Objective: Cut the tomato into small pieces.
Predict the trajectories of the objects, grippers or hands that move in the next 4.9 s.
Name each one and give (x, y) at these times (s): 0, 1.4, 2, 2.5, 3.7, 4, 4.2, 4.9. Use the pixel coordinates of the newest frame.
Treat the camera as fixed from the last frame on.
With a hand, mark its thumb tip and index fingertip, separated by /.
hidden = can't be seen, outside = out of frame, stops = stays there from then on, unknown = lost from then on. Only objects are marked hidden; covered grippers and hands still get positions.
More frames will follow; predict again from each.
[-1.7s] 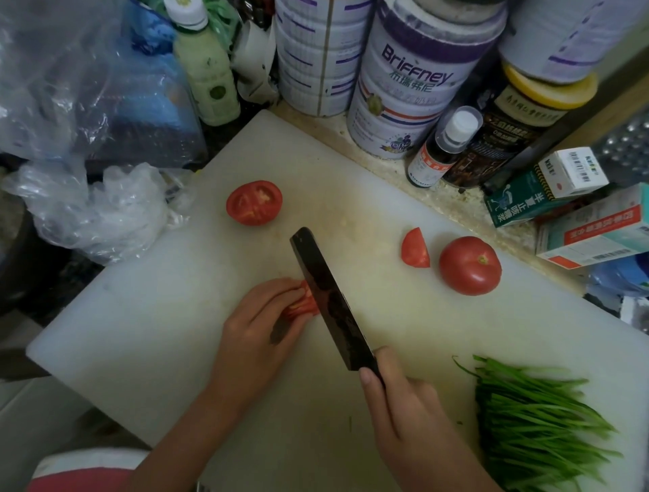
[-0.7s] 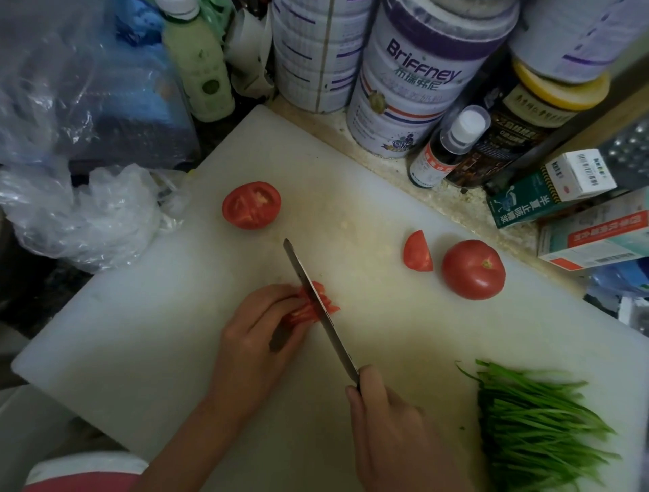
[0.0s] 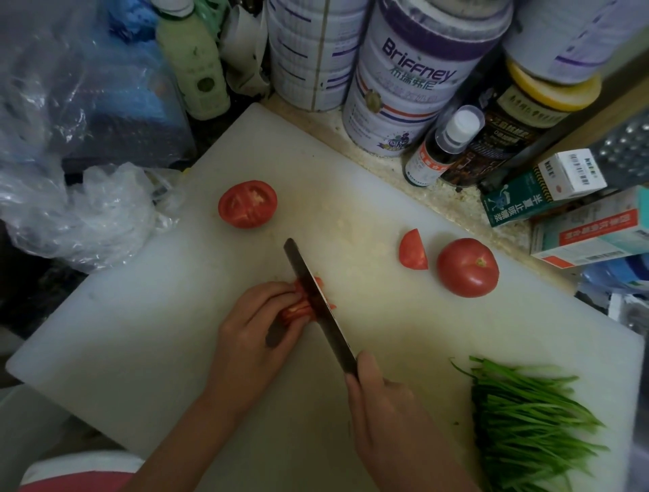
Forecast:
black kitchen knife: (326, 314) (330, 329) (346, 302) (322, 326) (324, 327) (328, 320) (325, 322) (313, 324)
sliced tomato piece: (303, 303) (299, 309) (295, 314) stops
left hand: (305, 311)/(297, 292) (300, 316)/(297, 297) (296, 327)/(296, 303) (293, 330)/(285, 301) (295, 327)/(288, 296) (293, 325)/(288, 299) (293, 327)/(286, 302) (288, 330)/(284, 305)
right hand: (336, 371)/(341, 362) (348, 386)/(356, 383) (363, 361)/(369, 371) (348, 389)/(351, 397) (352, 403)/(351, 391) (355, 386)/(356, 391) (352, 391)/(353, 392) (330, 390)/(332, 389)

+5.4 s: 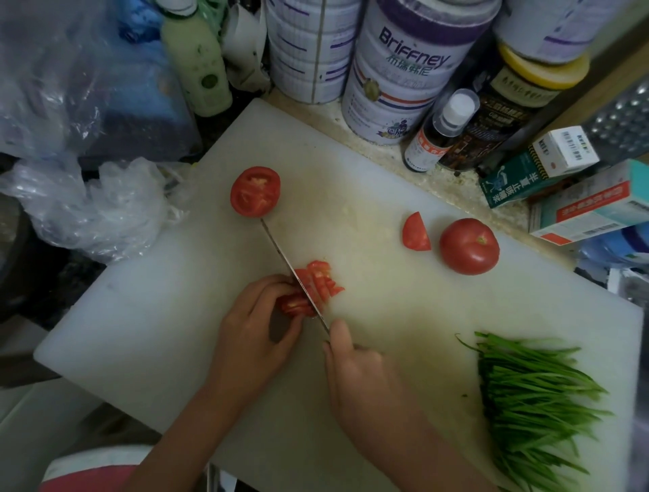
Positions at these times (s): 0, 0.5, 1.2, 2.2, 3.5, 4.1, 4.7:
black kitchen knife: (300, 283) (310, 281) (331, 312) (335, 299) (298, 295) (299, 294) (315, 306)
sliced tomato piece: (310, 291) (304, 296) (302, 301) (297, 302) (308, 292) (307, 294) (297, 304)
left hand: (299, 312)/(295, 292) (303, 313)/(299, 290) (301, 313)/(302, 296) (297, 319)/(292, 293) (291, 314)/(291, 299) (290, 315)/(292, 303) (287, 316)/(287, 303)
right hand: (328, 375)/(335, 358) (324, 333)/(330, 322) (356, 361)/(361, 368) (363, 363)/(364, 367) (314, 349)/(323, 348) (317, 355)/(324, 342) (334, 354)/(341, 361)

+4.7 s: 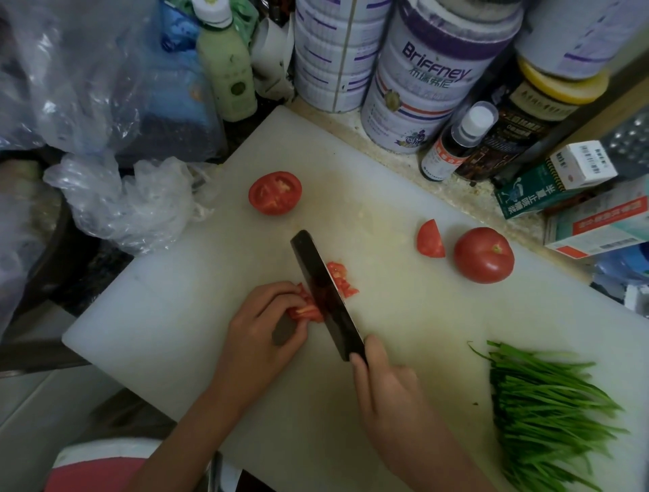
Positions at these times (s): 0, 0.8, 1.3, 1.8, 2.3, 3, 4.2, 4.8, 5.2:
black kitchen knife: (332, 304) (342, 298) (336, 297) (323, 290) (340, 305) (336, 311) (306, 307) (305, 284) (314, 297)
sliced tomato piece: (312, 303) (308, 307) (308, 305) (313, 298) (306, 306) (309, 307) (318, 297) (321, 294) (326, 291)
right hand: (349, 352)/(355, 360) (369, 355)/(369, 358) (360, 353)/(362, 362) (338, 337)/(342, 340) (369, 364)/(366, 361) (365, 369)/(361, 366) (328, 388)/(344, 375) (319, 336)/(327, 322) (332, 342)/(336, 326)

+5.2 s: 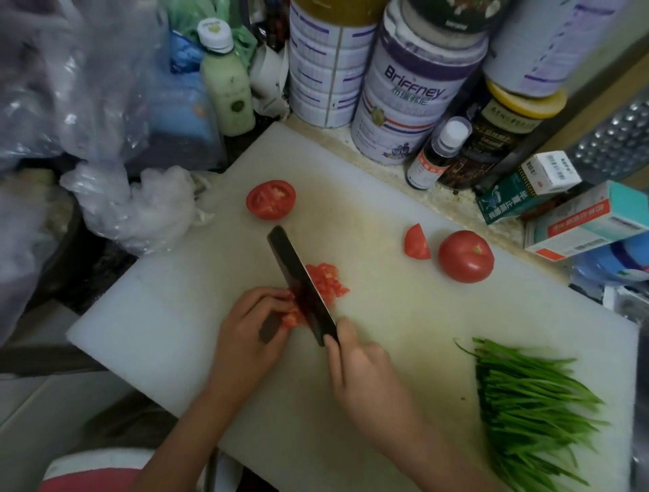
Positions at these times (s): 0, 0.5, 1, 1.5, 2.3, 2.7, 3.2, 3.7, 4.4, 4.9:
black kitchen knife: (306, 293) (303, 291) (304, 293) (349, 288) (330, 303) (317, 303) (311, 304) (302, 306) (289, 313) (290, 303)
sliced tomato piece: (318, 289) (319, 291) (297, 307) (302, 300) (296, 306) (296, 306) (294, 306) (289, 313) (305, 299) (289, 313)
left hand: (292, 313)/(293, 308) (291, 315)/(292, 310) (289, 318)/(289, 314) (289, 319)/(288, 308) (302, 325)/(283, 324) (296, 309)/(282, 320) (288, 313)/(285, 313) (276, 317)/(278, 315) (273, 317)/(273, 323) (273, 321)/(271, 321)
right hand: (323, 334)/(328, 321) (323, 325)/(322, 300) (327, 332)/(330, 323) (371, 331)/(379, 353) (359, 357)/(367, 367) (342, 347)/(352, 361) (334, 349)/(342, 358) (336, 366)/(342, 371) (310, 362)/(319, 365) (317, 363)/(313, 361)

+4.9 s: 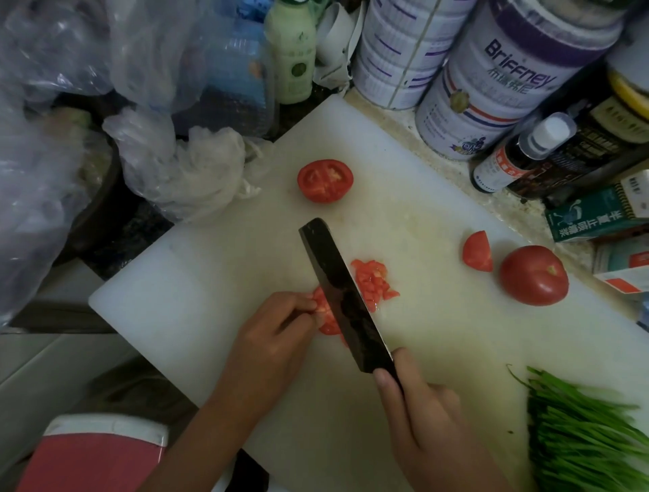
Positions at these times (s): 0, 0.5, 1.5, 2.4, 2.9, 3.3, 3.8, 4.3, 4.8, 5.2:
black kitchen knife: (351, 304) (338, 312) (338, 298) (333, 277) (347, 302) (335, 307) (329, 313) (332, 314) (328, 294) (317, 275)
sliced tomato piece: (330, 309) (350, 295) (350, 296) (330, 312) (327, 315) (352, 298) (353, 297) (354, 297) (358, 293) (357, 292)
left hand: (312, 316)/(309, 315) (313, 314)/(310, 319) (315, 316)/(309, 320) (312, 319)/(310, 320) (312, 317)/(316, 311) (310, 318)/(317, 312) (312, 320)/(314, 316) (314, 323)/(313, 319) (333, 345)/(318, 326) (323, 337)/(319, 334)
right hand: (380, 381)/(373, 377) (359, 365)/(364, 376) (348, 361)/(350, 341) (351, 325)/(356, 313) (377, 371)/(381, 377) (362, 381)/(367, 376) (348, 386)/(356, 380) (351, 388)/(353, 362) (341, 353)/(347, 332) (335, 325)/(342, 310)

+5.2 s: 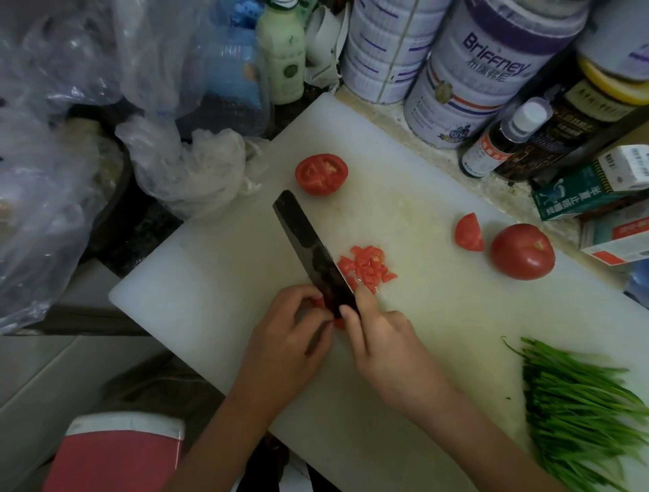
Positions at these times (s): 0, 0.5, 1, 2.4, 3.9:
black kitchen knife: (319, 261) (330, 277) (354, 297) (408, 400) (392, 355)
sliced tomato piece: (357, 276) (359, 277) (333, 297) (357, 280) (362, 276)
left hand: (327, 319)/(324, 317) (330, 331)/(327, 311) (340, 338)/(341, 328) (342, 328)/(335, 320) (317, 308)/(316, 299)
right hand: (338, 305)/(344, 292) (351, 324)/(352, 323) (387, 356)/(392, 362) (444, 446)/(443, 446) (430, 414)/(428, 403)

